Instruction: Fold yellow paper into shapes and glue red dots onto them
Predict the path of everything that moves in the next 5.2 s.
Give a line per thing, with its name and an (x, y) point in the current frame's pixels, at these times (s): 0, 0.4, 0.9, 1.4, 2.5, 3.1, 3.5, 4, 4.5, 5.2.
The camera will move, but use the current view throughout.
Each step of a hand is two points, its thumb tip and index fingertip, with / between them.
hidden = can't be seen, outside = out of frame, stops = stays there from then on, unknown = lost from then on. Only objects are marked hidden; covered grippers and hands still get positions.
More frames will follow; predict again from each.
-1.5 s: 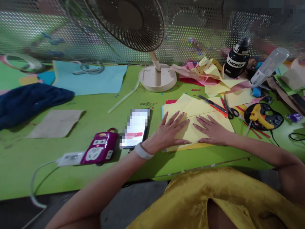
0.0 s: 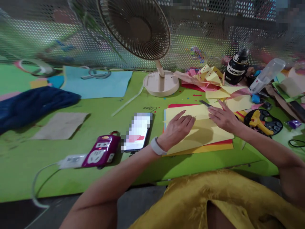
folded yellow paper: (196, 113) (196, 109) (185, 107) (193, 123) (195, 120) (196, 118) (194, 109) (195, 117) (193, 123) (192, 127)
left hand: (188, 122)/(196, 119) (168, 120)/(171, 120) (180, 111)/(180, 116) (181, 125)/(189, 124) (187, 130)/(186, 131) (193, 129)/(186, 124) (183, 123)/(187, 123) (191, 125)/(187, 117) (191, 137)/(192, 120) unknown
right hand: (211, 118)/(206, 115) (223, 113)/(216, 110) (209, 131)/(208, 114) (210, 118)/(201, 123) (199, 122)/(209, 124) (204, 121)/(205, 120) (215, 111)/(213, 110) (214, 115)/(212, 113) (200, 144)/(197, 125) (198, 148)/(193, 128)

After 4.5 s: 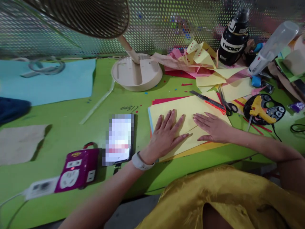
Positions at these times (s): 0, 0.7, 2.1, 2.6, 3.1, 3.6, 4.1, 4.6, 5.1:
folded yellow paper: (187, 119) (186, 123) (189, 120) (190, 120) (187, 123) (187, 123) (187, 125) (183, 124) (184, 126)
right hand: (197, 141)/(191, 120) (196, 146)/(188, 124) (205, 122)/(207, 117) (206, 122)/(206, 115) (204, 124)/(203, 119) (201, 126)/(204, 124) (201, 121)/(205, 123) (194, 149)/(189, 129) (195, 161)/(192, 132)

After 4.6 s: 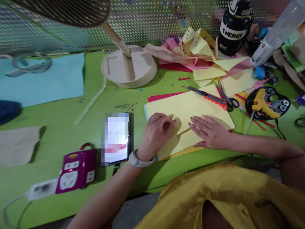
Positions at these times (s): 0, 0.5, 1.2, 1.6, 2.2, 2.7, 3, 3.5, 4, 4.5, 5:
folded yellow paper: (181, 122) (183, 123) (183, 123) (183, 123) (183, 122) (183, 123) (185, 123) (185, 123) (187, 121) (190, 121) (192, 118)
left hand: (174, 121)/(170, 126) (175, 122)/(170, 127) (174, 122)/(170, 127) (174, 121)/(170, 127) (174, 121)/(170, 127) (174, 122)/(170, 127) (174, 121)/(170, 127) (174, 120)/(171, 126) (173, 122)/(179, 112) (174, 124)/(187, 115) (179, 126)/(190, 115)
right hand: (194, 147)/(188, 126) (196, 158)/(191, 129) (195, 153)/(190, 126) (195, 153)/(191, 126) (195, 154)/(191, 127) (195, 155)/(191, 127) (196, 156)/(194, 125) (197, 155)/(195, 125) (197, 153)/(195, 125) (203, 148)/(202, 120) (208, 142)/(209, 116)

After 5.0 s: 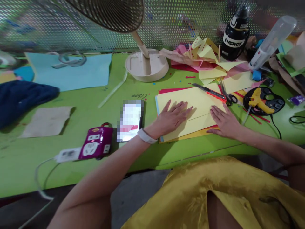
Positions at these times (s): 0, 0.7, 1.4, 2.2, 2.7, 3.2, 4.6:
folded yellow paper: (194, 111) (193, 112) (189, 112) (182, 101) (182, 104) (183, 112) (191, 103)
left hand: (183, 117)/(193, 108) (186, 121)/(202, 115) (151, 133)/(172, 121) (177, 108)/(183, 117) (183, 106)/(181, 103) (166, 115)/(179, 106) (185, 110)/(181, 116)
right hand: (207, 132)/(210, 111) (206, 131)/(209, 110) (207, 121)/(207, 109) (208, 120)/(202, 119) (205, 128)/(201, 124) (208, 94)/(200, 98) (201, 105)/(206, 109)

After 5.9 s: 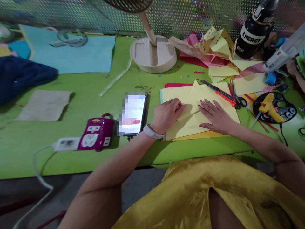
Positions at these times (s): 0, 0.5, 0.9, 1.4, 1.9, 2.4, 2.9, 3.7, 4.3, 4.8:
left hand: (184, 105)/(180, 107) (198, 130)/(198, 110) unknown
right hand: (199, 127)/(196, 106) (198, 127)/(196, 107) (201, 123)/(201, 103) (201, 123)/(202, 101) (198, 132)/(196, 112) (198, 131)/(196, 112) (198, 132)/(195, 111) (199, 127)/(205, 108) (187, 137)/(188, 112) (194, 131)/(202, 109)

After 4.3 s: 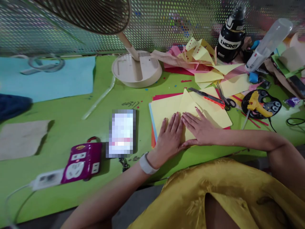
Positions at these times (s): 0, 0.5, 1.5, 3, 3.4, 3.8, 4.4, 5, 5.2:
orange utility knife: (207, 97) (207, 97) (207, 97) (207, 97) (207, 97) (207, 97) (210, 98) (211, 99) (212, 105)
left hand: (193, 143)/(183, 117) (194, 140)/(184, 116) (199, 135)/(198, 115) (193, 146)/(190, 120) (192, 146)/(190, 121) (190, 142)/(190, 117) (193, 144)/(193, 117) stops
right hand: (183, 146)/(181, 120) (189, 138)/(194, 115) (198, 127)/(198, 111) (187, 120)/(196, 120) (200, 112)/(203, 116) (217, 100)/(219, 96) (220, 105)/(219, 102) (225, 101)/(220, 98) (226, 104)/(220, 102)

